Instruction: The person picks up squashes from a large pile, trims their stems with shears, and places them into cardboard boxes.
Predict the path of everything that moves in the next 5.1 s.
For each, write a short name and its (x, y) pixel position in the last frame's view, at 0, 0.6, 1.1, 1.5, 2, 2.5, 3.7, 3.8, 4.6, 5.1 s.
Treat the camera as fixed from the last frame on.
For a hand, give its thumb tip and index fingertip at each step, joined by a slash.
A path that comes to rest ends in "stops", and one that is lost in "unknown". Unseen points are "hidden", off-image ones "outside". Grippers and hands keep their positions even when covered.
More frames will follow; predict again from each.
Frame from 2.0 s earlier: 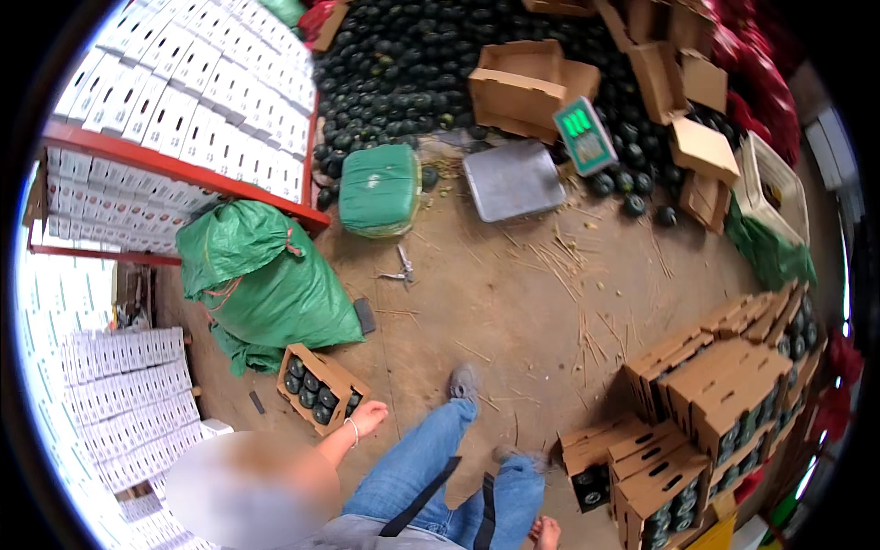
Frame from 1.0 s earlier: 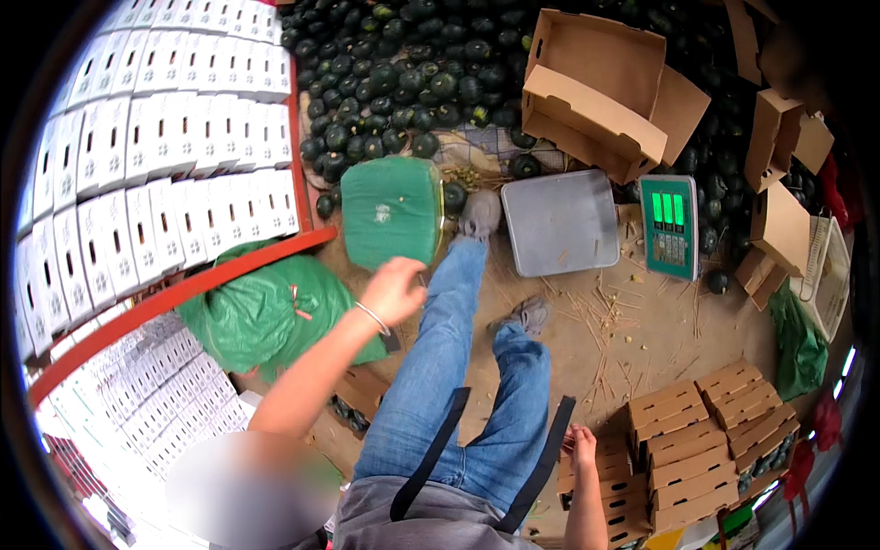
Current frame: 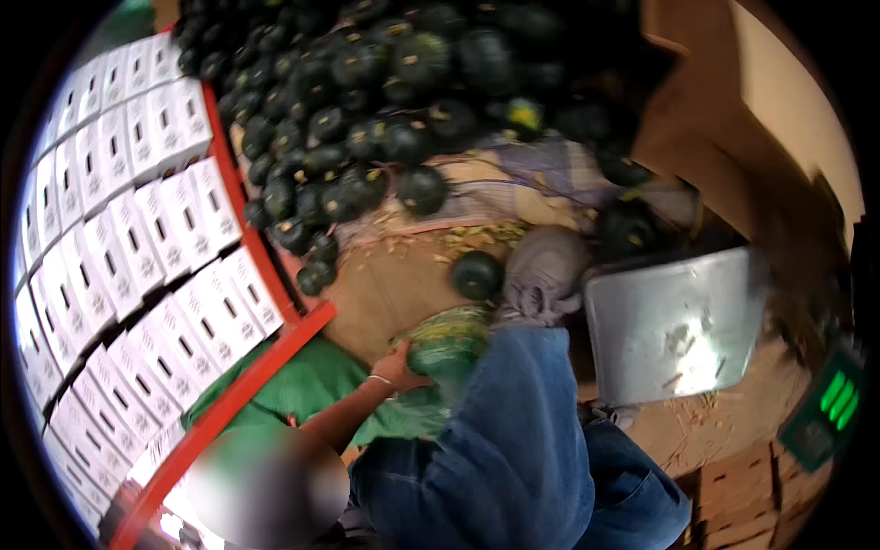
green wrapped stool: (443, 360) (498, 289) stops
digital platform scale: (674, 327) (674, 327) (672, 321) (706, 341) (726, 291) stops
metal pruning shears: (563, 508) (563, 508) (563, 508) (563, 508) (563, 508) (561, 485) hidden hidden (751, 399) (731, 372)
open cardboard box: (749, 137) (749, 137) (749, 137) (749, 137) (749, 137) (749, 137) (716, 406) (718, 405) (734, 394) (734, 394)
dark green squash: hidden hidden hidden hidden hidden hidden hidden hidden (549, 153) (537, 177)
left hand: (424, 385)/(404, 343) (610, 226)/(607, 213) (577, 280)/(570, 254) (645, 305)/(643, 276) (480, 327)/(472, 311) (493, 338)/(480, 320) (726, 346)/(728, 328) (717, 350)/(718, 331) (552, 140)/(558, 123) (523, 135)/(550, 164)
right hand: (610, 449)/(605, 450) (682, 382)/(677, 378) (680, 346)/(675, 335) (701, 390)/(700, 383) (522, 444)/(530, 445) (559, 416)/(527, 424) (595, 475)/(590, 488) (596, 482)/(592, 495) (711, 391)/(742, 373) (658, 361)/(688, 338)

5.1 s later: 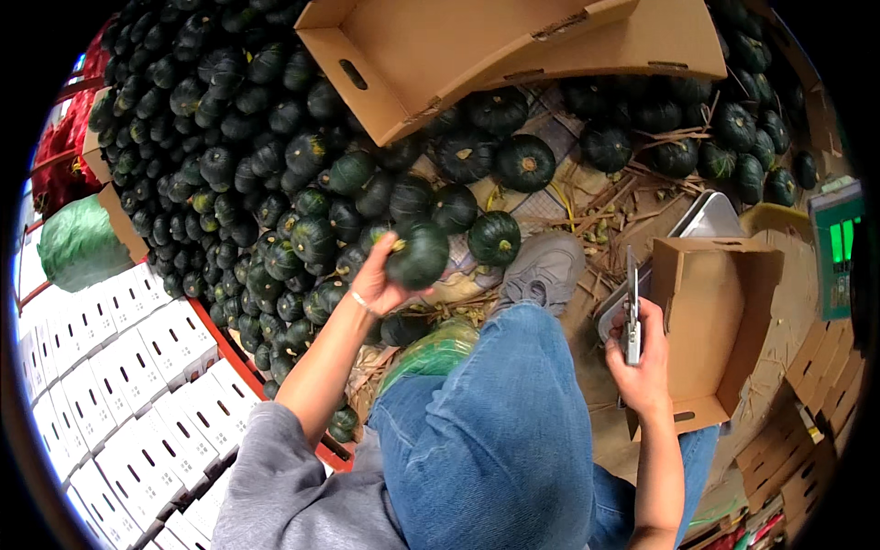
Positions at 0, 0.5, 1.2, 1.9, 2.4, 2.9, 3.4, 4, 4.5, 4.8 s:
metal pruning shears: (633, 313) (618, 318) (652, 339) (640, 312) (550, 297) (599, 267) (741, 348) (751, 292) (743, 327) (585, 305)
dark green squash: (417, 254) (395, 285) hidden hidden hidden hidden hidden hidden hidden hidden
dark green squash: hidden hidden (314, 257) (457, 266) (496, 278) (520, 270) (698, 320) (711, 265) stops
dark green squash: hidden hidden hidden hidden hidden hidden hidden (356, 262) (352, 288) (436, 257)
left hand: (383, 230)/(426, 237) (403, 284)/(399, 258) (315, 264)/(306, 240) (440, 275)/(454, 224) (508, 306)/(508, 241) (527, 263)/(518, 225) (679, 240)/(664, 197) (374, 275)/(343, 243) (328, 277)/(352, 254) (394, 230)/(444, 219)
right hand: (611, 344)/(628, 304) (603, 350)/(617, 310) (637, 369)/(648, 329) (626, 342)/(629, 288) (588, 312)/(564, 274) (556, 288)/(582, 262) (702, 339)/(721, 335) (728, 288)/(749, 284) (716, 325)/(739, 308) (597, 332)/(594, 275)

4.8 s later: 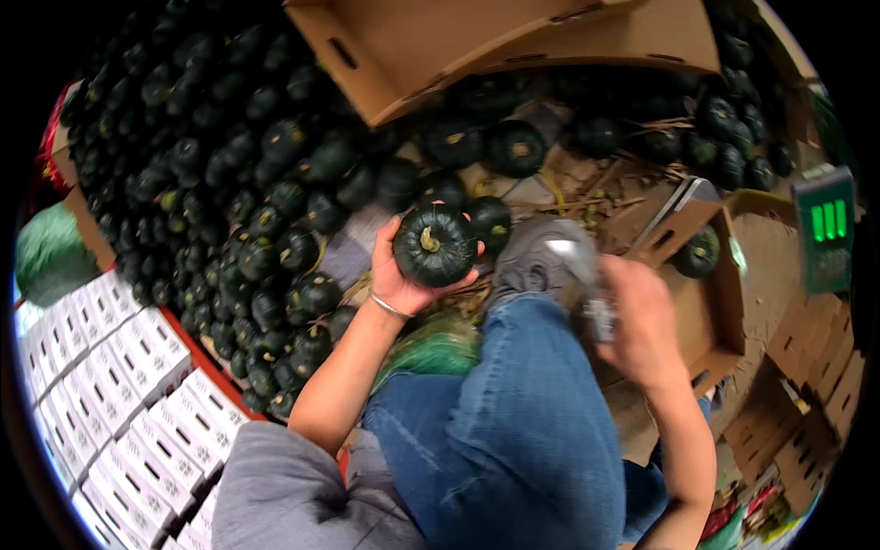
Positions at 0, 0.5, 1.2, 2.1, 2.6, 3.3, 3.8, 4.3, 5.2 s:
metal pruning shears: (591, 291) (541, 271) (709, 314) (707, 309) (726, 336) (696, 284) (687, 356) (691, 374) (690, 365)
open cardboard box: (426, 41) (426, 41) (426, 41) (426, 41) (426, 41) (426, 41) (426, 41) outside (180, 254)
cardboard box: (639, 39) (639, 39) (639, 39) (639, 39) (639, 39) (639, 39) (639, 39) outside (232, 138)
dark green squash: (435, 246) (495, 238) (669, 301) (655, 292) stops
dark green squash: hidden (603, 136) (603, 136) (568, 159) (688, 313) (703, 299) stops
dark green squash: hidden hidden (682, 145) (682, 145) (666, 144) (661, 226) (664, 336) stops
left hand: (393, 216)/(446, 205) (462, 204)/(509, 210) (572, 169)/(594, 131) (565, 116)/(592, 134) (646, 176)/(675, 146) (642, 177)/(662, 192) (449, 61)/(486, 81) (509, 59)/(518, 56) (370, 142)/(351, 116)
right hand: (604, 318)/(607, 261) (561, 303)/(560, 265) (669, 320)/(703, 303) (668, 307)/(709, 285) (705, 323)/(720, 329) (665, 298)/(697, 267) (662, 355)/(687, 344) (673, 367)/(699, 363) (670, 361)/(700, 344)

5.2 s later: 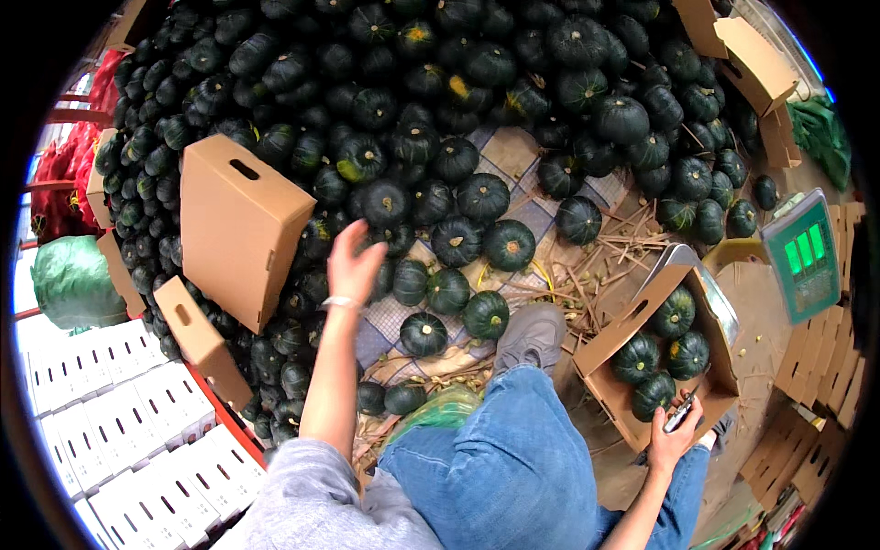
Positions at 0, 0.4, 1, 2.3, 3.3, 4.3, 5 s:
metal pruning shears: (679, 414) (679, 404) (677, 402) (700, 429) (662, 381) (526, 289) (526, 289)
green squash with yellow patch: (483, 197) (498, 194) (631, 403) (690, 350) stops
dark green squash: hidden hidden hidden (665, 414) (657, 392) stops
dark green squash: hidden hidden hidden hidden (576, 276) (427, 276) (667, 399)
left hand: (379, 247)/(362, 223) (512, 204)/(509, 173) (608, 329)/(612, 323) (628, 281)/(634, 259) (553, 234)/(596, 255) (406, 260)/(419, 245) (612, 390)/(659, 338)
right hand: (660, 414)/(688, 393) (660, 404)/(692, 378) (652, 417)/(657, 394) (665, 427)/(695, 416) (651, 408)/(677, 375) (431, 326)/(456, 240) (634, 407)/(688, 382)

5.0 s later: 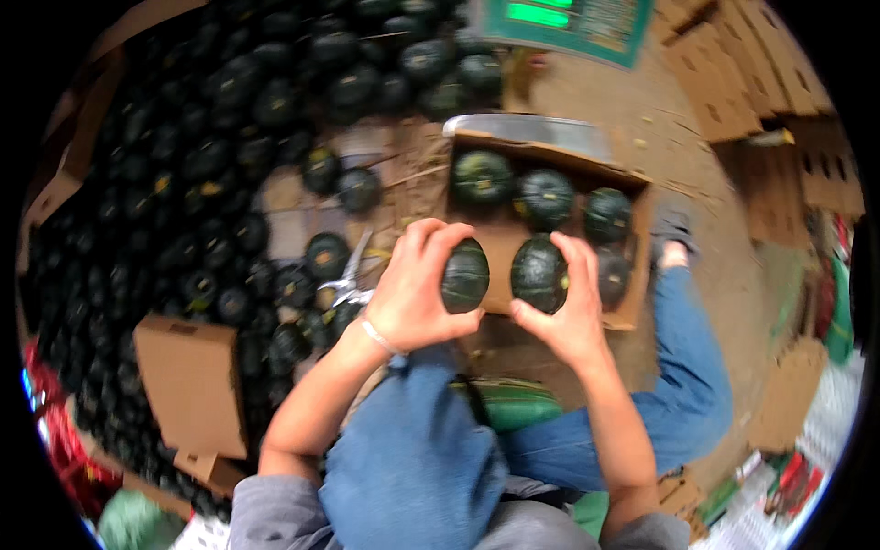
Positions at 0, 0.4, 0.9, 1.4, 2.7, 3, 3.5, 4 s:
metal pruning shears: (346, 285) (346, 285) (346, 285) (346, 285) (343, 334) (349, 290) (325, 290) (303, 290)
dark green squash: (461, 275) (284, 371) hidden hidden hidden hidden hidden hidden
dark green squash: (540, 274) (487, 267) stops
dark green squash: hidden hidden (236, 71) (236, 71) (246, 71) (245, 99) (302, 253) (354, 339)
left hand: (472, 310)/(467, 229) (302, 374)/(269, 352) (330, 314)/(316, 304) (431, 243)/(415, 217) (269, 85)/(244, 54) (222, 107)/(246, 80) (263, 259)/(300, 224) (291, 328)/(334, 293)
right hand: (522, 304)/(559, 235) (528, 304)/(528, 265) (578, 332)/(587, 308) (549, 296)/(557, 242) (345, 349)/(342, 331) (337, 308)/(341, 284) (304, 262)/(314, 212) (369, 322)/(366, 301)

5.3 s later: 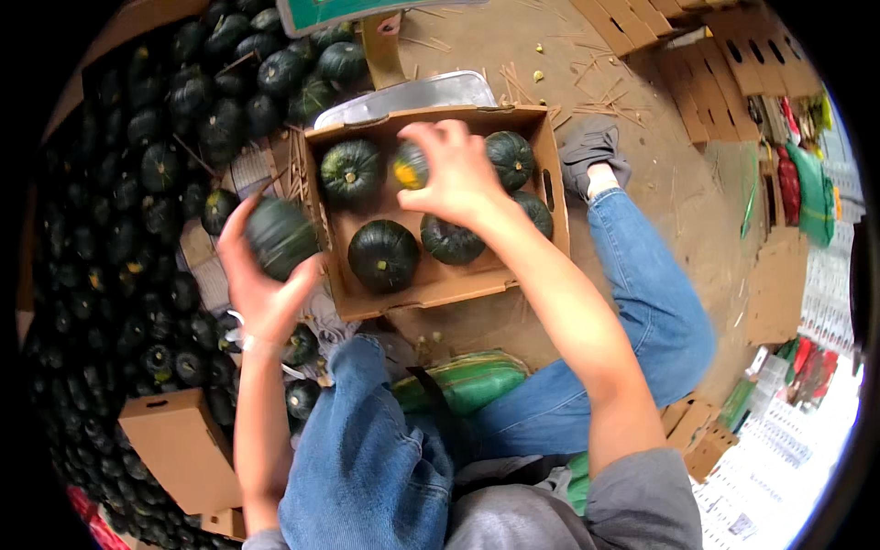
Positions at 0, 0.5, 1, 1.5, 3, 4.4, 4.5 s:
green squash with yellow patch: (417, 165) (587, 302) (487, 382) (253, 322) (408, 263) (220, 361) (199, 362)
dark green squash: (452, 236) (452, 236) (452, 236) (452, 236) (452, 236) (399, 277) (334, 283)
dark green squash: (280, 238) (425, 169) stops
left hand: (299, 261)/(251, 203) (362, 224)/(345, 172) (290, 372)/(330, 239) (233, 324)/(257, 301) (366, 296)/(355, 209) (222, 358)/(201, 355) (199, 358)/(182, 361)
right hand: (411, 196)/(414, 134) (649, 286)/(589, 248) (532, 421)/(563, 274) (521, 251)/(514, 211) (657, 270)/(575, 206) (395, 257)/(374, 233) (331, 250)/(322, 235)

